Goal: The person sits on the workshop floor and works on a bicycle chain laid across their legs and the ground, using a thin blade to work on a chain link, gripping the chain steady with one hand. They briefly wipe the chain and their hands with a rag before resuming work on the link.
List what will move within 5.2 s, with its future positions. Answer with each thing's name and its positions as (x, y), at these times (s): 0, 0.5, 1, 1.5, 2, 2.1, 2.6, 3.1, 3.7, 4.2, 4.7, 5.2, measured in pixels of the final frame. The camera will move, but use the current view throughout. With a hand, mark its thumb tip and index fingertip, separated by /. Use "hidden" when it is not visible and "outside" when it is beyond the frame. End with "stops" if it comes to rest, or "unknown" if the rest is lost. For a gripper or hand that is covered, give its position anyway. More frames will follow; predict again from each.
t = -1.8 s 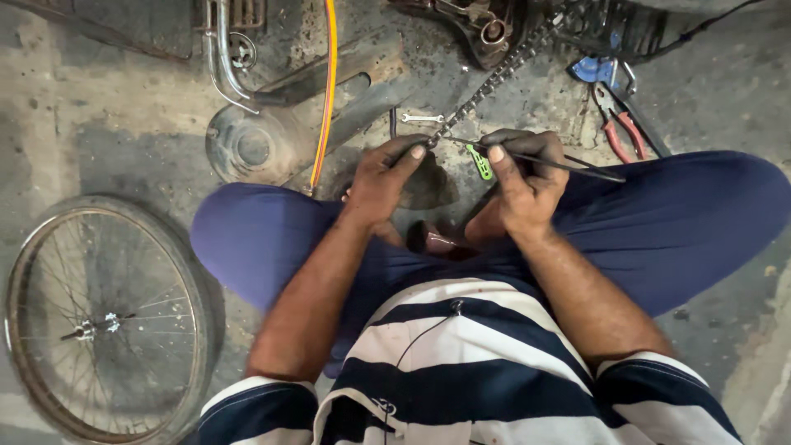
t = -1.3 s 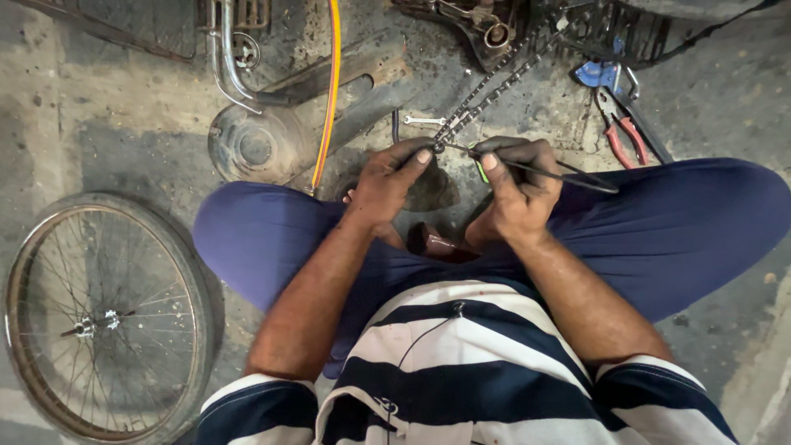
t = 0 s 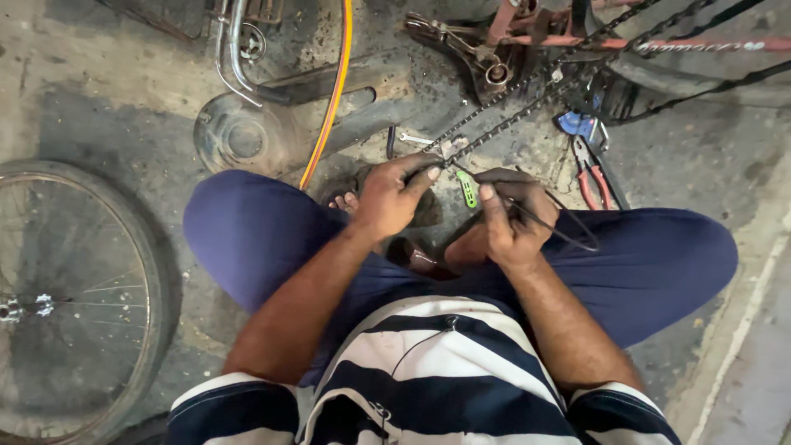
dark bicycle chain: (504, 125) (502, 126) (497, 126) (501, 135) (499, 137) (494, 123) (502, 135) (502, 130) (491, 114) (509, 134) (571, 118) (579, 133)
thin dark metal blade tool with looped end: (524, 211) (515, 231) (509, 211) (532, 184) (526, 193) (543, 197) (546, 207) (516, 210) (556, 206) (518, 194) (592, 230) (669, 232)
left hand: (437, 173)/(437, 161) (436, 168)/(440, 152) (435, 172)/(437, 154) (436, 174)/(437, 161) (432, 172)/(430, 158) (433, 172)/(428, 159) (452, 186)/(446, 174) (452, 187)/(448, 176) (430, 160)/(425, 156) (453, 185)/(437, 139) (531, 235)/(540, 212) (521, 241)/(522, 217)
right hand: (486, 187)/(495, 189) (484, 194)/(495, 197) (487, 188)/(491, 188) (488, 169)/(502, 177) (497, 184)/(512, 187) (511, 181)/(524, 185) (507, 188)/(519, 194) (479, 184)/(484, 182) (516, 193)/(528, 196) (485, 193)/(494, 186) (554, 223)/(560, 220) (613, 207)/(609, 198)

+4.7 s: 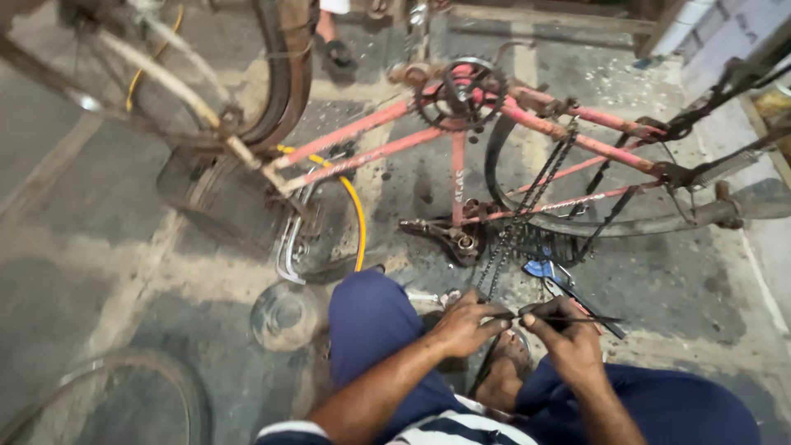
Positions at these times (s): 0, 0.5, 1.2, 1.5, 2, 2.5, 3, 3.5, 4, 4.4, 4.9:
dark bicycle chain: (504, 241) (511, 247) (477, 278) (481, 289) (484, 287) (493, 287) (484, 282) (484, 286) (480, 278) (483, 282) (486, 284)
thin dark metal blade tool with looped end: (559, 319) (608, 303) (525, 298) (526, 310) (512, 324) (517, 295) (530, 298) (516, 307) (513, 301) (498, 319) (519, 313)
left hand: (511, 327)/(513, 311) (504, 332)/(502, 318) (452, 319)/(446, 314) (456, 329)/(452, 327) (459, 330)/(455, 329) (462, 326)/(459, 321) (456, 320)/(454, 318) (456, 319)/(454, 313) (454, 312)/(450, 308) (454, 317)/(452, 313) (459, 317)/(457, 316)
right hand: (528, 319)/(533, 317) (560, 294)/(556, 289) (498, 302)/(503, 298) (491, 309)/(497, 307) (474, 313)/(476, 310) (490, 300)/(495, 300) (498, 301)/(505, 300) (480, 307)/(483, 306) (496, 302)/(505, 303) (472, 315)/(473, 306) (492, 314)/(496, 314)

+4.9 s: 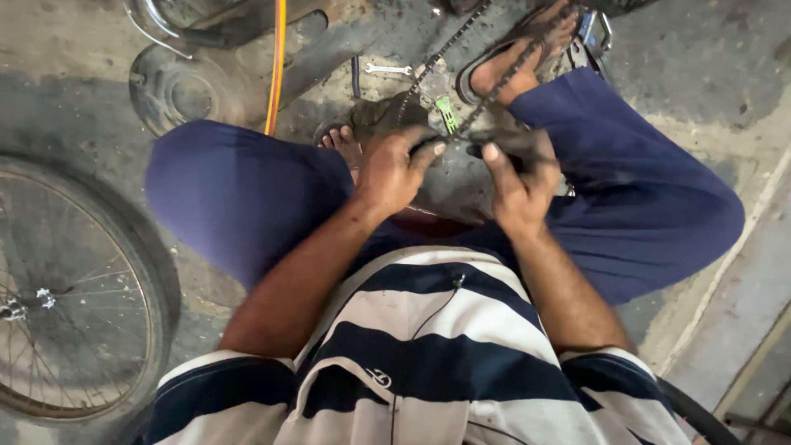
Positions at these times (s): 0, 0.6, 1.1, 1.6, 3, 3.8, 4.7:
dark bicycle chain: (492, 94) (468, 88) (469, 94) (468, 96) (455, 87) (466, 91) (472, 94)
thin dark metal blade tool with looped end: (529, 155) (646, 135) (528, 166) (534, 172) (549, 192) (548, 131) (521, 154)
left hand: (442, 148)/(438, 140) (431, 152)/(427, 122) (436, 158)/(428, 122) (433, 159)/(424, 111) (422, 146)/(401, 86) (425, 154)/(416, 89) (426, 157)/(416, 92)
right hand: (490, 150)/(496, 150) (598, 130)/(616, 127) (475, 151)/(483, 148) (477, 153)/(484, 150) (484, 179)/(493, 178) (494, 136)/(507, 135) (471, 146)/(477, 142)

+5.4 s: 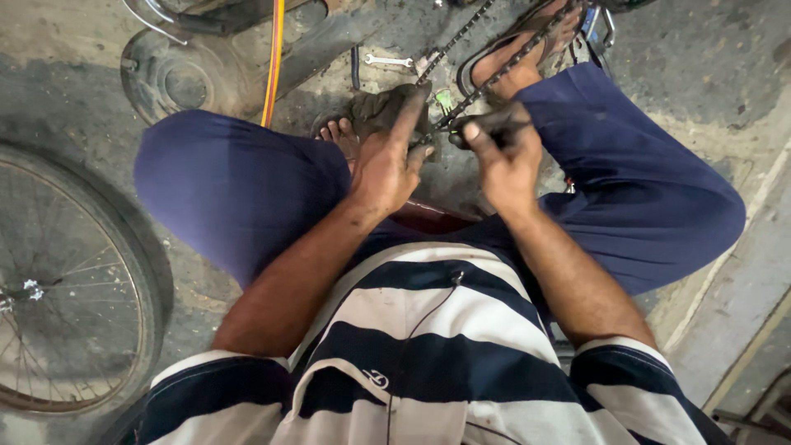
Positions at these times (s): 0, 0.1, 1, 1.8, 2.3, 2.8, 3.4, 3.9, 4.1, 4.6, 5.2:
thin dark metal blade tool with looped end: (513, 126) (496, 176) (533, 159) (529, 170) (547, 135) (539, 145) (520, 157) (563, 143) (548, 145) (523, 172) (529, 131)
left hand: (426, 154)/(418, 88) (425, 152)/(417, 88) (432, 149)/(429, 78) (431, 157)/(434, 88) (426, 160)/(439, 91) (426, 154)/(438, 87) (425, 159)/(437, 90) (433, 155)/(423, 88) (435, 156)/(424, 104) (433, 149)/(431, 131) (439, 147)/(437, 132)
right hand: (464, 128)/(473, 126) (463, 157)/(464, 153) (478, 140)/(486, 140) (476, 147)/(483, 148) (493, 130)/(504, 130) (482, 138)/(485, 134) (476, 138)/(481, 136) (514, 115)/(520, 112) (507, 134)/(517, 135) (480, 147)/(485, 145) (481, 129)/(487, 132)

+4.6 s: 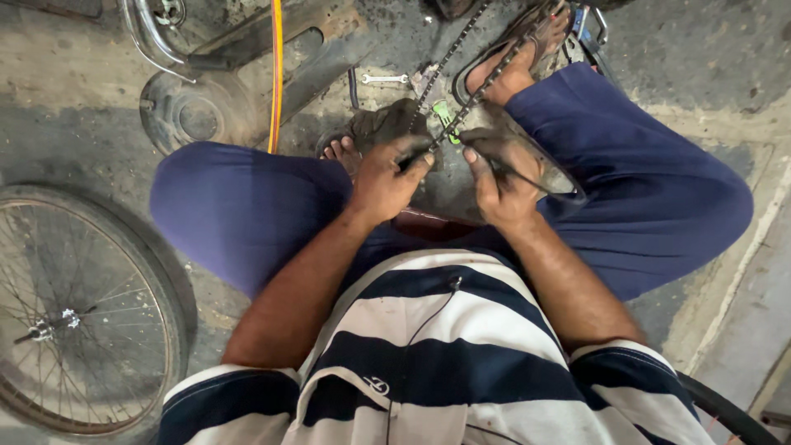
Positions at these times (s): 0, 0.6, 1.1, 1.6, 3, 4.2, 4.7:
dark bicycle chain: (477, 95) (480, 98) (454, 52) (472, 86) (473, 91) (469, 86) (470, 94)
thin dark metal blade tool with looped end: (517, 174) (521, 134) (491, 194) (543, 152) (491, 175) (556, 136) (536, 114)
right hand: (472, 153)/(476, 151) (473, 135)/(480, 138) (477, 174)/(480, 176) (495, 144)/(508, 144) (458, 155)/(465, 155) (488, 138)/(499, 137) (485, 133)/(495, 128)

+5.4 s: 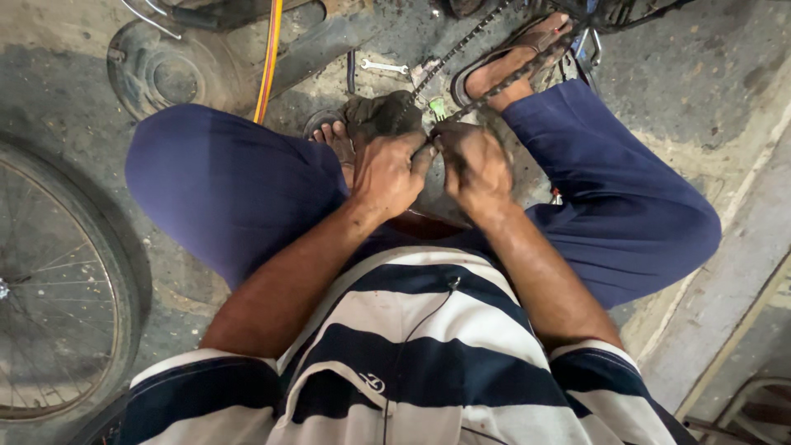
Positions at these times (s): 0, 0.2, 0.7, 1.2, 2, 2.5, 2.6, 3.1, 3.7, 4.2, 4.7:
dark bicycle chain: (487, 95) (464, 94) (491, 94) (475, 84) (478, 85) (469, 91) (473, 92) (483, 92) (467, 82) (477, 85) (481, 85)
thin dark metal blade tool with looped end: (462, 167) (541, 133) (465, 191) (530, 165) (487, 169) (553, 167) (529, 171) (497, 144) (547, 181) (517, 176) (532, 155)
left hand: (432, 150)/(425, 147) (430, 141)/(421, 135) (430, 150)/(424, 147) (431, 142)/(419, 140) (430, 136)/(421, 132) (427, 138)/(416, 136) (426, 140)/(415, 140) (429, 150)/(428, 144) (424, 134)/(413, 135) (430, 138)/(420, 137) (428, 139)/(417, 141)
right hand: (445, 146)/(445, 139) (502, 128)/(520, 126) (453, 160)/(444, 150) (490, 141)/(498, 143) (459, 151)/(462, 149) (500, 144)/(512, 143) (480, 149)/(490, 149) (460, 139)/(469, 137) (496, 157)/(506, 158) (473, 150)/(474, 147) (491, 139)/(498, 137)

